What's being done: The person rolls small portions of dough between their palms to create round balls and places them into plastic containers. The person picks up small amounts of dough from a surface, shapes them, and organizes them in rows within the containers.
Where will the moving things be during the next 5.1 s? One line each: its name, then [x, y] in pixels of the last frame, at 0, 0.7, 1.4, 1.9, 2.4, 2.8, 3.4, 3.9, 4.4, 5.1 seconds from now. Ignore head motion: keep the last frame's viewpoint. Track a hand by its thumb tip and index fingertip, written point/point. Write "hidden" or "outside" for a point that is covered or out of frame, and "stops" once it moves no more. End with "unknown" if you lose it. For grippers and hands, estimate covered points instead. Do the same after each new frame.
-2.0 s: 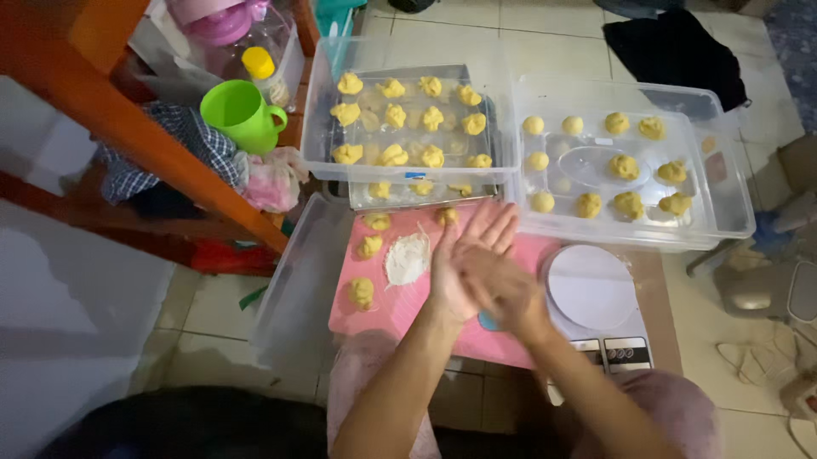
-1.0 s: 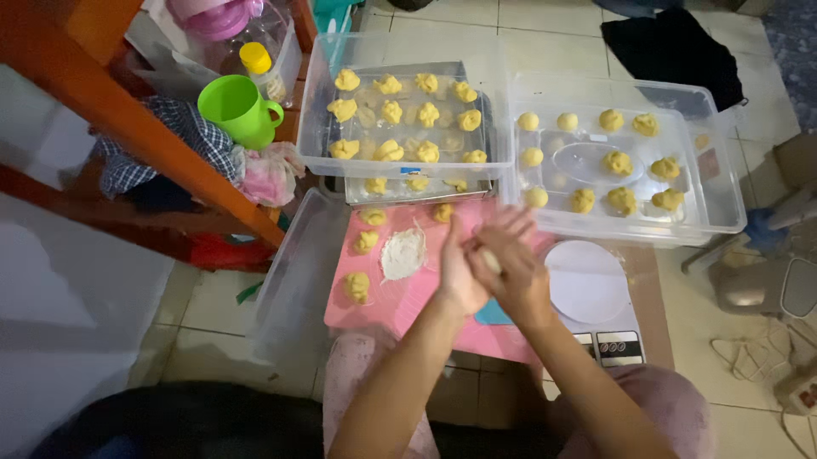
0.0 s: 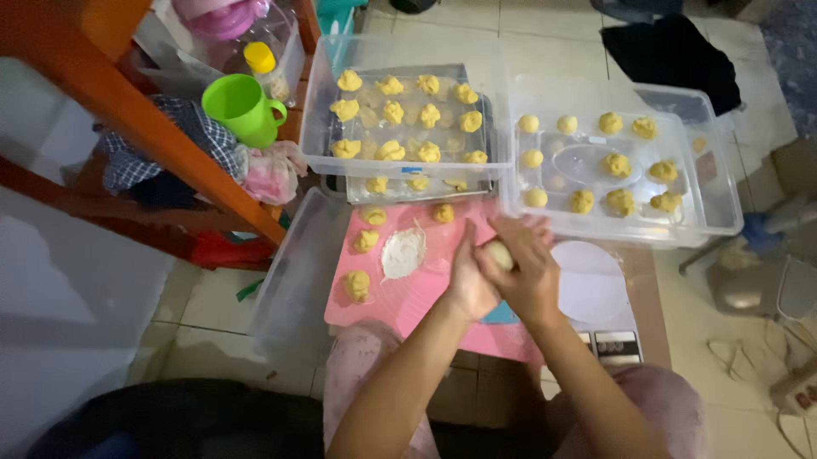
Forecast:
yellow dough ball: [499, 256] [499, 258] [493, 270] [496, 267] [495, 273] [490, 284] [492, 278] [506, 264] [488, 279] [487, 288]
left hand: [462, 217]/[526, 214] [467, 207]/[518, 215] [470, 220]/[535, 213] [450, 204]/[511, 204] [468, 228]/[518, 208] [449, 217]/[507, 202] [479, 205]/[546, 217] [466, 211]/[524, 205] [452, 215]/[523, 199] [451, 216]/[512, 201]
right hand: [466, 260]/[483, 230] [476, 250]/[487, 222] [458, 278]/[486, 236] [466, 271]/[491, 233] [456, 275]/[488, 230] [457, 279]/[488, 242] [452, 284]/[485, 243] [476, 263]/[500, 230] [458, 273]/[481, 244] [456, 285]/[487, 246]

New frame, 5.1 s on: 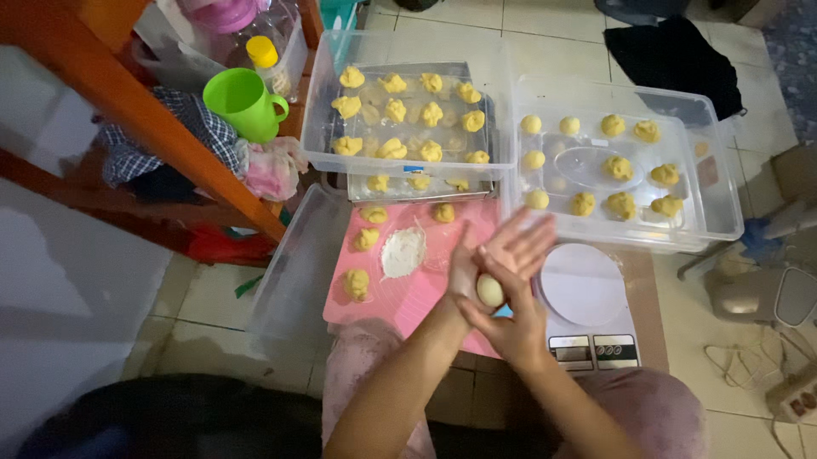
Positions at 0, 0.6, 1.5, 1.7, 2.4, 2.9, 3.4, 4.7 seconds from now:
yellow dough ball: [489, 289] [496, 286] [508, 266] [492, 285] [496, 274] [500, 267] [491, 278] [489, 285]
left hand: [453, 216]/[516, 203] [461, 227]/[528, 206] [478, 217]/[544, 220] [462, 215]/[521, 212] [459, 203]/[515, 202] [449, 216]/[509, 201] [439, 222]/[504, 200] [450, 217]/[510, 198]
right hand: [458, 286]/[490, 247] [464, 279]/[494, 247] [469, 275]/[492, 243] [464, 288]/[491, 254] [470, 277]/[491, 244] [468, 259]/[489, 227] [465, 281]/[492, 247] [461, 284]/[493, 250]

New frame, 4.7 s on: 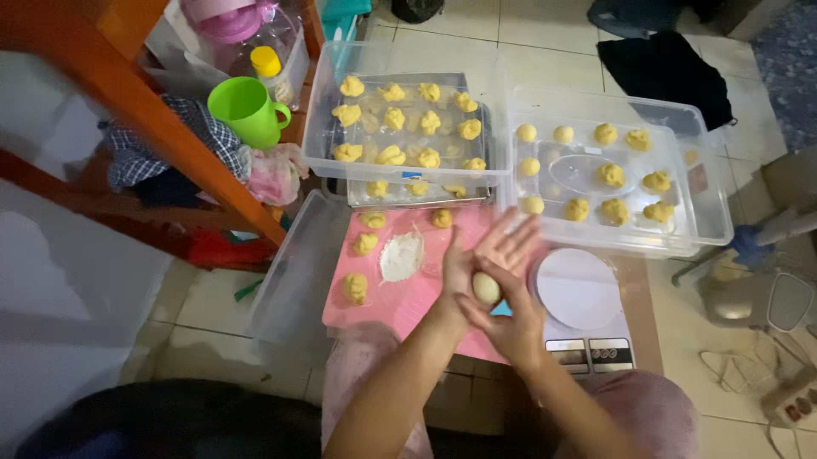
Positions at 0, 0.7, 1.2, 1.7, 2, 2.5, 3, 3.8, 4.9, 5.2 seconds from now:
yellow dough ball: [485, 288] [490, 292] [505, 269] [488, 284] [485, 287] [505, 266] [486, 288] [480, 268] [529, 259] [523, 265]
left hand: [447, 222]/[505, 204] [464, 225]/[531, 222] [476, 210]/[534, 230] [458, 213]/[511, 213] [455, 217]/[510, 203] [460, 221]/[525, 214] [451, 221]/[515, 207] [447, 208]/[513, 198] [516, 243]/[527, 251] [517, 238]/[534, 249]
right hand: [459, 287]/[489, 254] [463, 296]/[489, 263] [471, 259]/[509, 229] [459, 285]/[486, 253] [462, 286]/[482, 256] [470, 273]/[491, 241] [462, 293]/[485, 255] [530, 254]/[553, 218] [515, 265]/[527, 233] [531, 258]/[524, 251]

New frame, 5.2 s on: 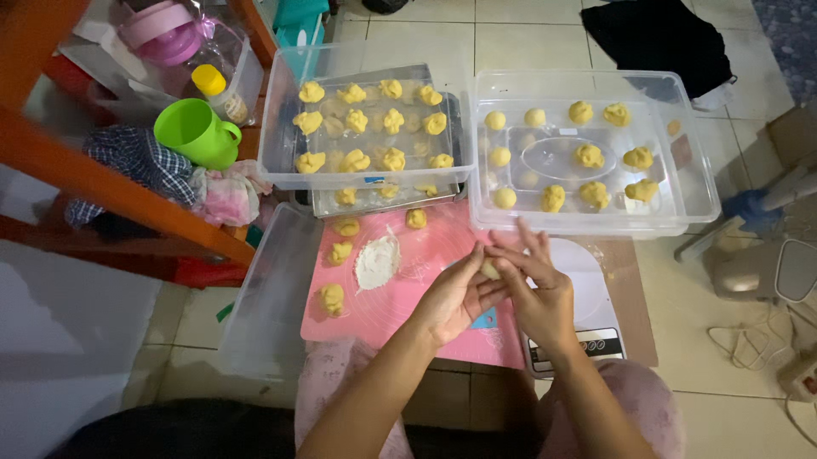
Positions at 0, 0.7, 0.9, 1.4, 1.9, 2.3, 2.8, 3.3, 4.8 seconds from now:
left hand: [482, 240]/[504, 249] [479, 239]/[508, 246] [485, 241]/[506, 248] [481, 241]/[496, 230] [484, 239]/[501, 235] [477, 236]/[498, 229] [486, 240]/[502, 229] [480, 238]/[509, 249] [476, 236]/[494, 230]
right hand: [495, 261]/[487, 254] [499, 258]/[495, 238] [496, 261]/[491, 251] [499, 255]/[495, 238] [518, 255]/[505, 255] [503, 256]/[498, 247] [513, 255]/[506, 229] [493, 261]/[489, 255] [490, 258]/[492, 259]

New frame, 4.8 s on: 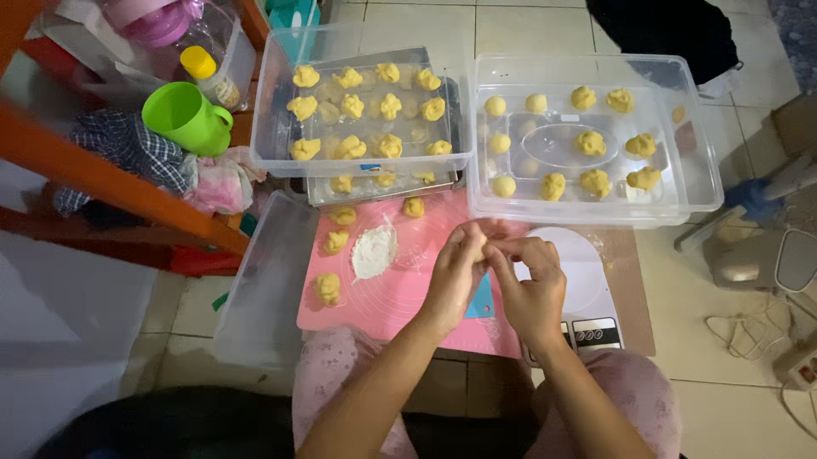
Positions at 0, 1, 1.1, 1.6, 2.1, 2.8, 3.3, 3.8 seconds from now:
yellow dough ball: [481, 252] [400, 251] [395, 251] [353, 249] [367, 246] [549, 138] [547, 147] [547, 147]
yellow dough ball: [553, 186] [553, 186] [553, 186] [553, 186] [553, 186] [553, 186] [553, 186] [530, 175]
left hand: [474, 225]/[493, 219] [477, 239]/[446, 207] [478, 240]/[436, 201] [495, 261]/[488, 226] [499, 256]/[495, 227] [459, 224]/[467, 206] [466, 230]/[476, 214] [470, 222]/[482, 211]
right hand: [488, 247]/[490, 248] [469, 239]/[470, 227] [419, 253]/[421, 236] [370, 255]/[364, 249] [381, 249]/[381, 244] [553, 142]/[552, 131] [541, 180]/[552, 171] [529, 189]/[542, 168]

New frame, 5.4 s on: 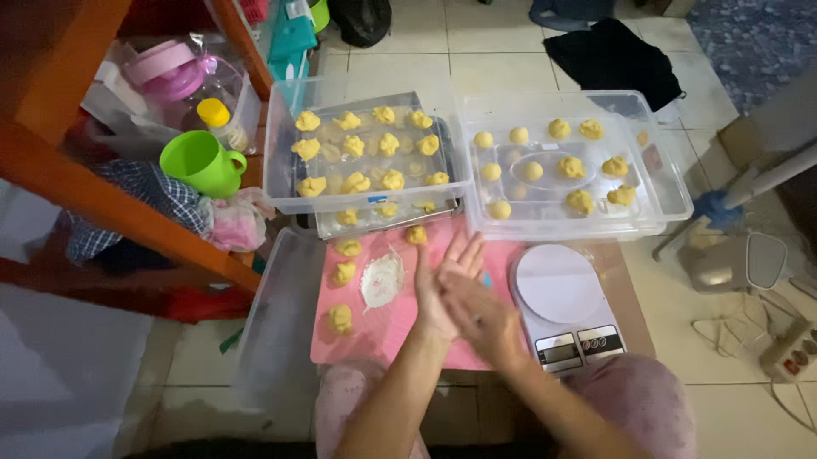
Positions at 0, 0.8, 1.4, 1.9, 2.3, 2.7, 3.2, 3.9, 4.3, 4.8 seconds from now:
yellow dough ball: hidden hidden [487, 280] [467, 308] [472, 299] [484, 279] [465, 299] [472, 297] [481, 279] [464, 296]
left hand: [427, 242]/[473, 230] [446, 249]/[497, 236] [448, 250]/[515, 242] [432, 243]/[494, 231] [434, 243]/[498, 231] [447, 251]/[509, 239] [426, 243]/[486, 223] [428, 242]/[488, 221] [434, 251]/[494, 229] [453, 239]/[513, 233]
right hand: [468, 289]/[470, 270] [454, 296]/[459, 287] [461, 295]/[467, 271] [463, 297]/[472, 269] [452, 299]/[461, 275] [454, 288]/[463, 258] [453, 294]/[473, 265] [446, 297]/[461, 261] [450, 290]/[470, 246] [437, 317]/[460, 268]

